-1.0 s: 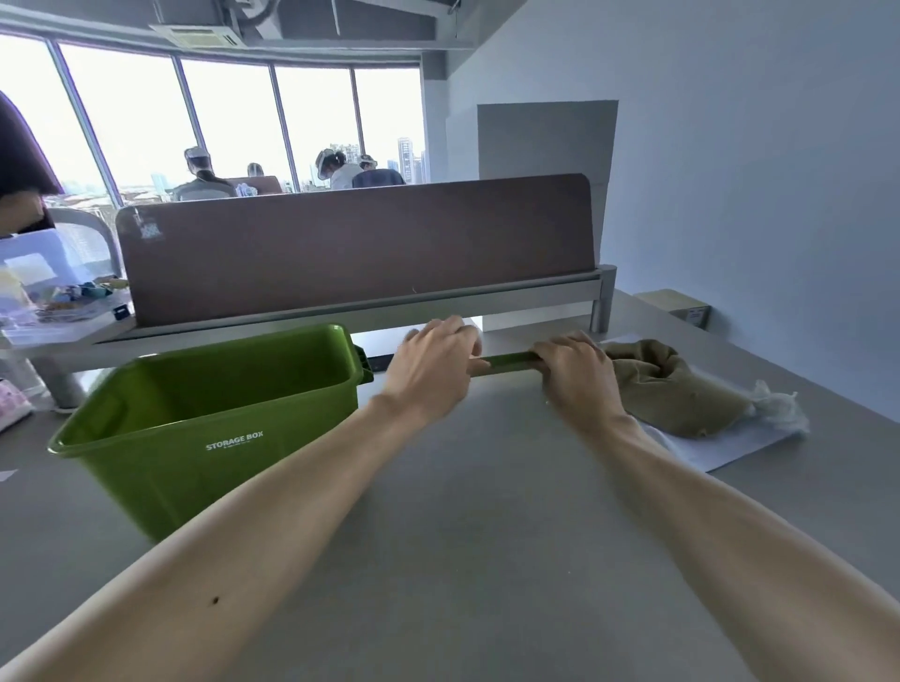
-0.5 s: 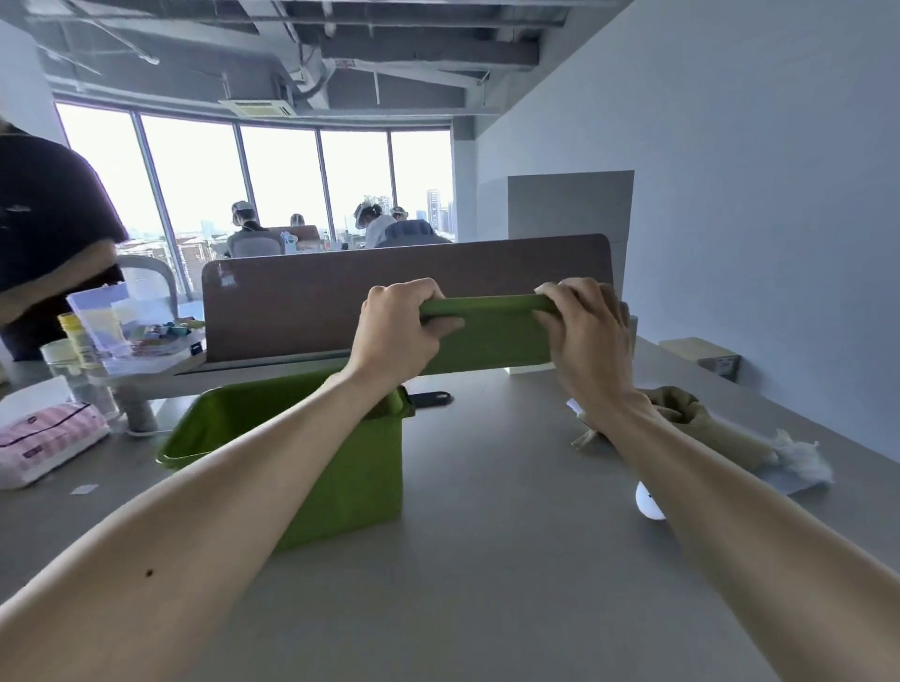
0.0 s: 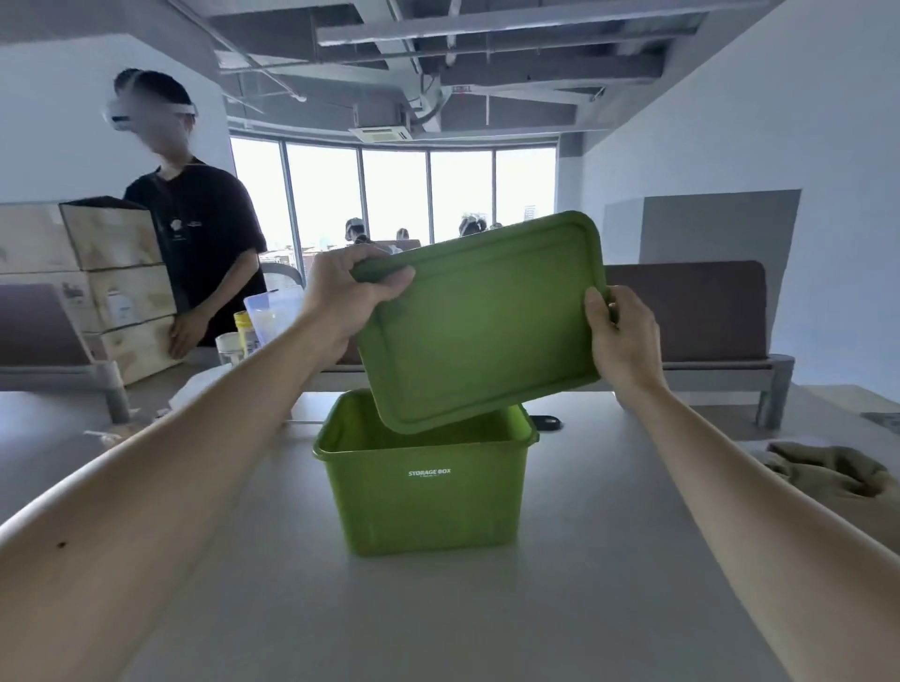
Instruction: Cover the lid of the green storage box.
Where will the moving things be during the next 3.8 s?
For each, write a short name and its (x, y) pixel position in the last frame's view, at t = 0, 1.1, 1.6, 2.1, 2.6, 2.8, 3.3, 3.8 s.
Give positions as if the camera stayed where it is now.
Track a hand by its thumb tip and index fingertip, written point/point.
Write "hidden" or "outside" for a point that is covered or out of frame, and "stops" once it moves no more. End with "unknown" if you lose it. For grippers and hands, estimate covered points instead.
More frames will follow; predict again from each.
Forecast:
green storage box lid: (482, 322) (423, 402) (427, 413) (426, 415) (430, 415) (432, 412) (445, 409) (467, 391)
left hand: (415, 274)/(400, 267) (336, 392)/(316, 420) (339, 401)/(312, 437) (340, 413)/(336, 389) (381, 397)/(372, 381) (389, 392)/(380, 379) (412, 417)/(384, 401) (434, 392)/(395, 377)
right hand: (593, 289)/(588, 305) (510, 380)/(525, 392) (519, 400)/(530, 408) (518, 393)/(525, 404) (468, 391)/(485, 372) (474, 390)/(493, 373) (484, 418)/(532, 386) (508, 395)/(546, 373)

